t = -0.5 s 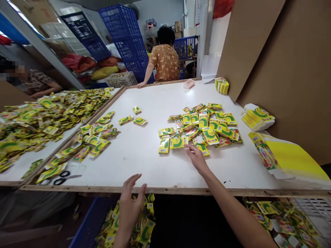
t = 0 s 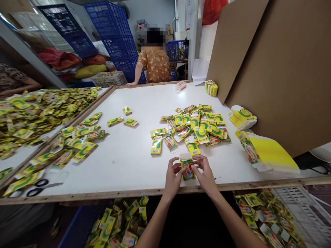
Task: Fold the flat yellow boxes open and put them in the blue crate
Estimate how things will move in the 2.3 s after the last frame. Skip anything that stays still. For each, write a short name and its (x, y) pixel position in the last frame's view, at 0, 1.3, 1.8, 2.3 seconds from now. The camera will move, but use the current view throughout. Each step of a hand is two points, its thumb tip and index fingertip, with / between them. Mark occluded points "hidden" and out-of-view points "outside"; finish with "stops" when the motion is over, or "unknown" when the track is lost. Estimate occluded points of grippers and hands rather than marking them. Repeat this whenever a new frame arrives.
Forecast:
small yellow and green printed box: (187, 168) (186, 174) (185, 177) (136, 194)
left hand: (185, 168)/(180, 160) (185, 163)/(185, 163) (186, 168)/(186, 166) (136, 183)/(135, 181)
right hand: (192, 166)/(195, 158) (186, 162)/(186, 163) (188, 166)/(186, 166) (204, 146)/(204, 138)

